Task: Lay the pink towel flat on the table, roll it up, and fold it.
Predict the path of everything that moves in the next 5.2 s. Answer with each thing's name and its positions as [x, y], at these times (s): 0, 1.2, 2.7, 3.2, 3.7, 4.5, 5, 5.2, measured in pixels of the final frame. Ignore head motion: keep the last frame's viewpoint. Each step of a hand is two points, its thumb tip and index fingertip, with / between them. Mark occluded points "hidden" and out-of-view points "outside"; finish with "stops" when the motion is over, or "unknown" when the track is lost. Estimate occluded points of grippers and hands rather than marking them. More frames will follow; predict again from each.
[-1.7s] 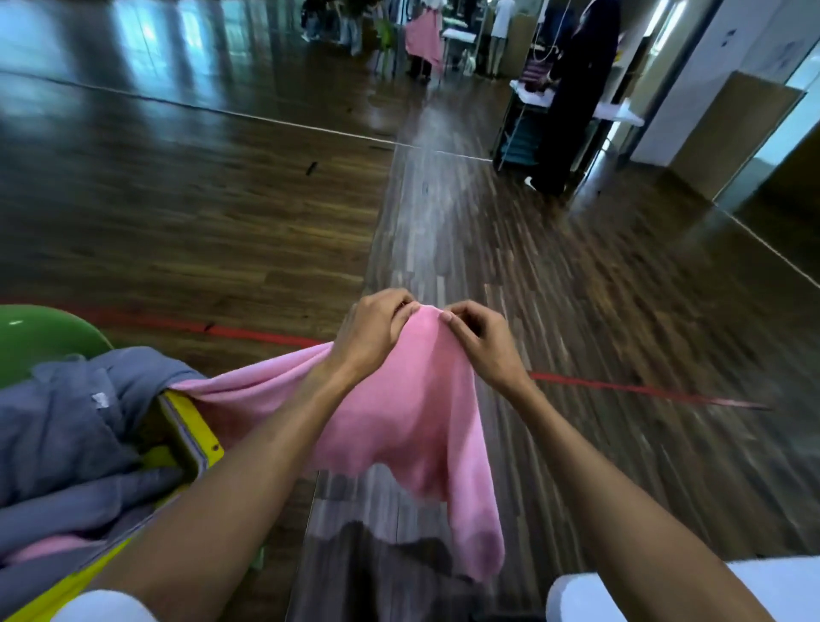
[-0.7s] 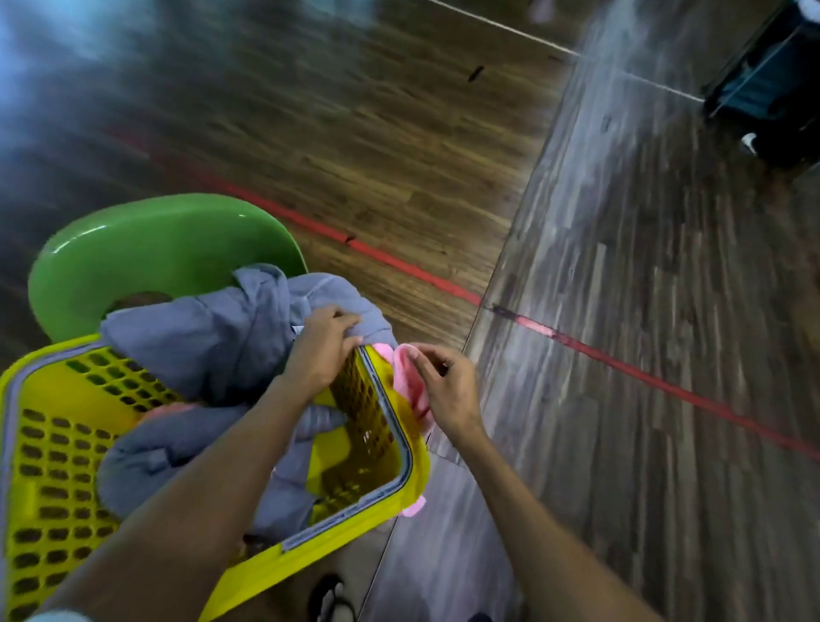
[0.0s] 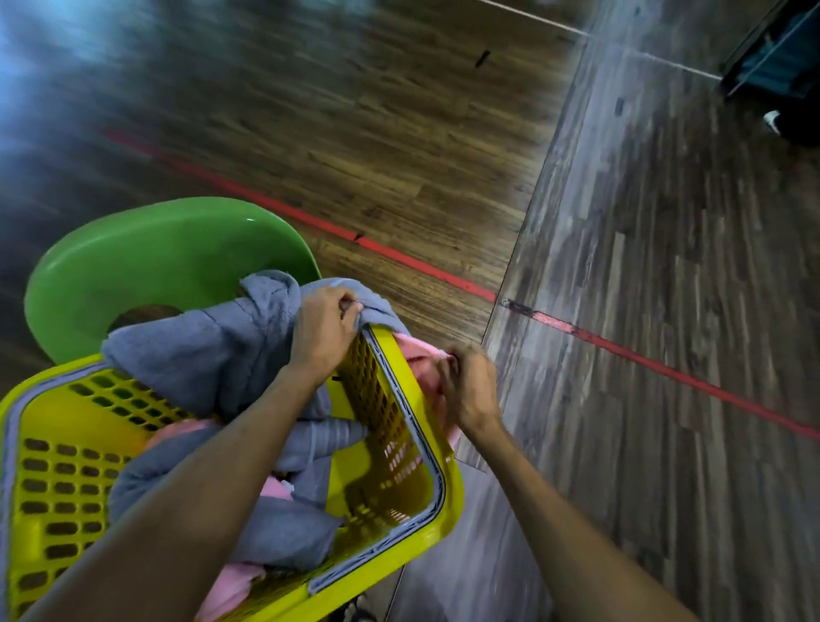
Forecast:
pink towel: [427, 375] outside outside outside outside outside outside outside
gray towel: [237, 340] [750, 621] stops
left hand: [356, 301]/[355, 301] outside outside outside outside outside outside outside
right hand: [443, 354]/[445, 371] outside outside outside outside outside outside outside

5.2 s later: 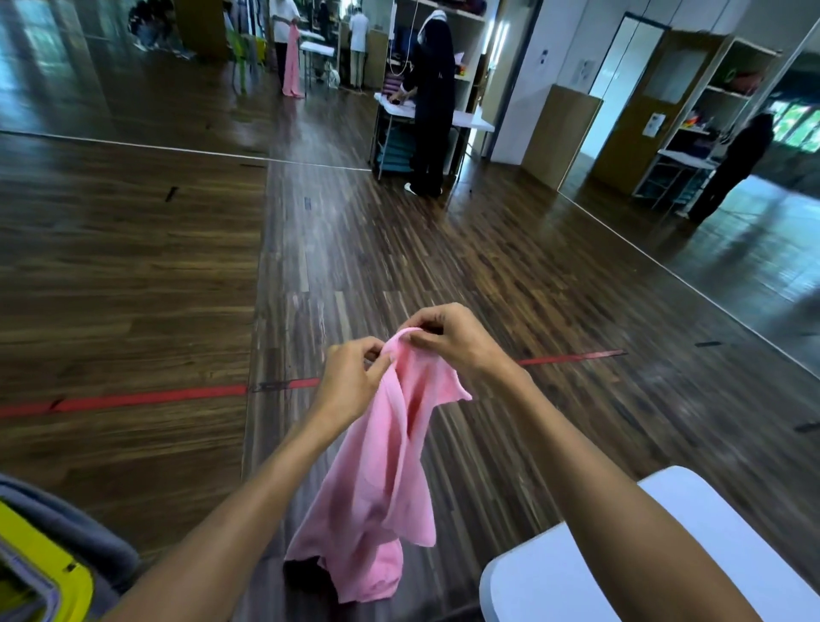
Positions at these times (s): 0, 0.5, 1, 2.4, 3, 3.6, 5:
pink towel: [378, 468] [368, 458] [381, 471] [368, 490] [368, 496] [366, 507] [503, 489]
left hand: [395, 353]/[393, 361] [378, 325]/[386, 333] [382, 381]/[373, 369] [374, 414]/[359, 418] [371, 410]/[362, 412] [392, 411]/[395, 411] [471, 467]/[466, 469]
right hand: [411, 336]/[405, 337] [390, 377]/[399, 358] [390, 359]/[390, 365] [418, 389]/[428, 388] [380, 405]/[389, 401] [404, 411]/[400, 369] [642, 441]/[631, 442]

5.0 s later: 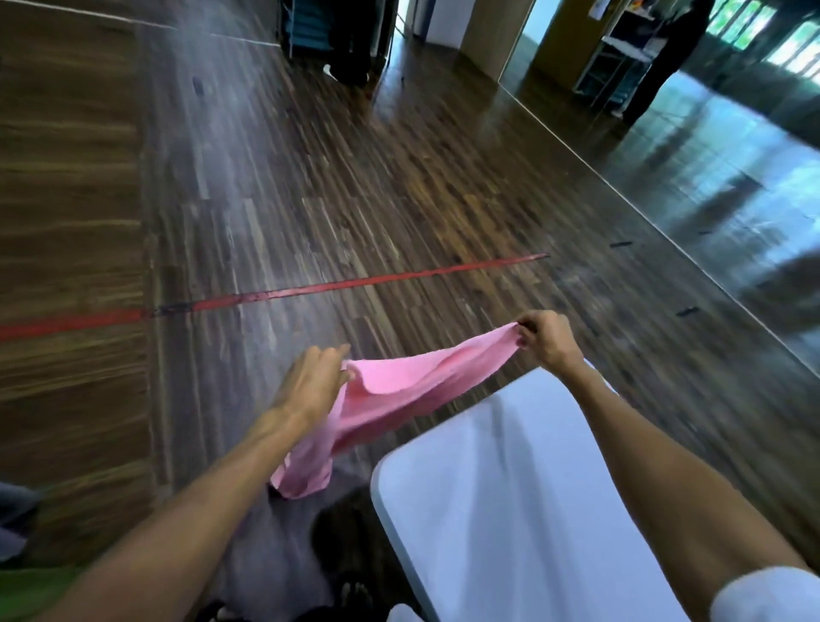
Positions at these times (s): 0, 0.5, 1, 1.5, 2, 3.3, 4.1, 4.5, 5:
pink towel: [391, 391] [480, 393] [483, 409] [493, 408] [498, 430] outside outside outside outside
left hand: [353, 374]/[347, 376] [400, 438]/[404, 435] [406, 481]/[411, 467] [408, 507]/[413, 481] [422, 550]/[426, 524] outside outside outside outside
right hand: [531, 332]/[522, 334] [593, 340]/[586, 339] [595, 369]/[592, 367] [600, 372]/[595, 370] [632, 415]/[633, 414] outside outside outside outside

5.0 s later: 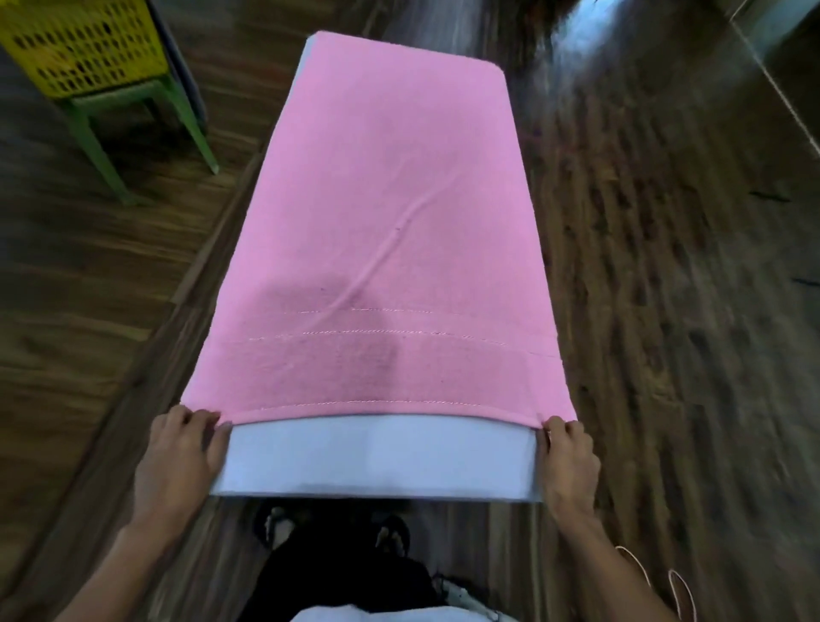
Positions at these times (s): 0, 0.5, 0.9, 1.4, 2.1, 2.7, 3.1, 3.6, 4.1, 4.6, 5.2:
left hand: [221, 430]/[209, 426] [225, 429]/[240, 407] [202, 426]/[213, 405] [209, 409]/[220, 398] [200, 419]/[213, 397] [205, 394]/[210, 393] [205, 409]/[214, 389] [207, 393]/[212, 383] [208, 403]/[217, 380] [209, 378]/[219, 365] [212, 386]/[224, 367]
right hand: [546, 440]/[549, 433] [536, 463]/[532, 435] [535, 441]/[530, 429] [545, 428]/[541, 425] [546, 428]/[540, 422] [555, 430]/[553, 423] [543, 419]/[542, 410] [557, 416]/[553, 416] [548, 419]/[550, 409] [560, 410]/[558, 406] [548, 402]/[549, 394]

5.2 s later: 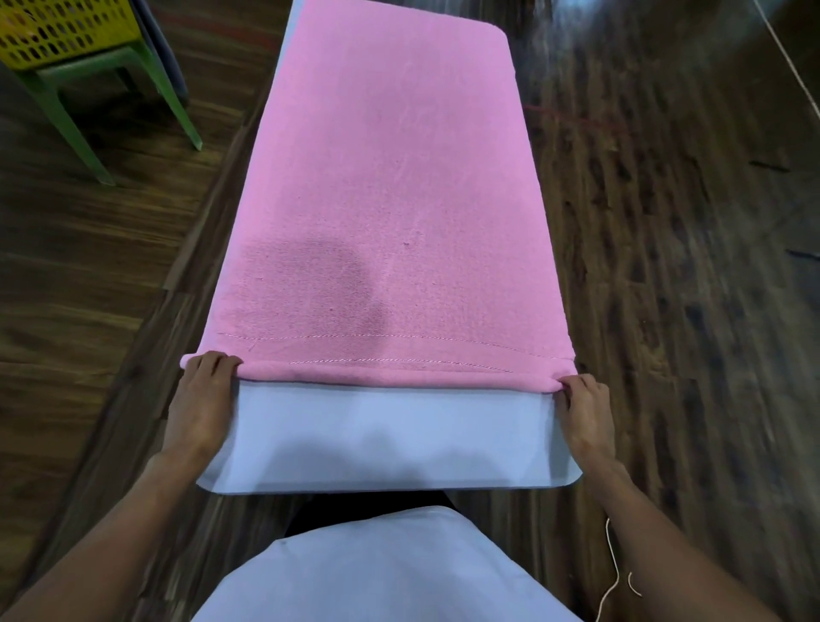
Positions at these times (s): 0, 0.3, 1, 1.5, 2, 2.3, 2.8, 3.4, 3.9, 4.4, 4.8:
left hand: [219, 390]/[231, 369] [208, 394]/[224, 381] [221, 380]/[231, 358] [225, 357]/[229, 347] [228, 371]/[233, 348] [212, 383]/[230, 373] [227, 368]/[232, 355] [212, 395]/[232, 367] [230, 378]/[233, 355] [219, 387]/[235, 367] [232, 360]/[235, 349]
right hand: [560, 394]/[560, 385] [564, 404]/[558, 398] [563, 387]/[555, 377] [563, 378]/[562, 376] [558, 386]/[555, 373] [569, 398]/[558, 387] [559, 385]/[558, 376] [565, 396]/[556, 384] [555, 394]/[558, 377] [564, 394]/[554, 384] [557, 381]/[558, 369]

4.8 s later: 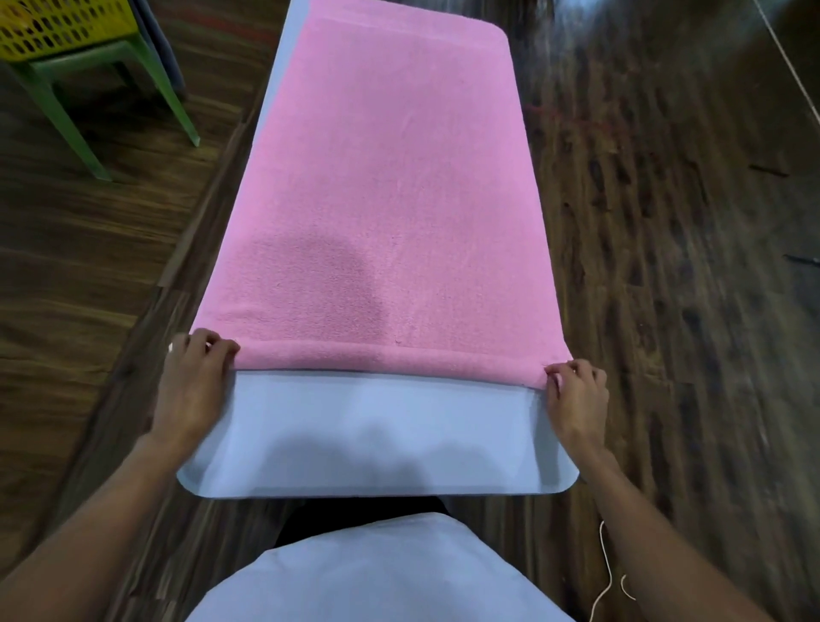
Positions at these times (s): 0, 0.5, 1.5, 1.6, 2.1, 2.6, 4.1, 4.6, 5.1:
pink towel: [389, 205] [388, 206] [389, 207] [389, 215] [391, 208] [390, 225] [392, 229] [390, 228] [398, 232]
left hand: [221, 361]/[225, 350] [206, 382]/[225, 358] [212, 390]/[228, 360] [203, 395]/[227, 365] [232, 367]/[233, 341] [211, 383]/[231, 359] [252, 363]/[245, 335] [234, 354]/[246, 328] [237, 334]/[249, 323]
right hand: [552, 386]/[552, 374] [559, 394]/[547, 379] [554, 392]/[550, 386] [555, 400]/[557, 389] [540, 393]/[546, 374] [560, 400]/[548, 380] [532, 389]/[541, 382] [540, 385]/[538, 380] [554, 383]/[553, 376]

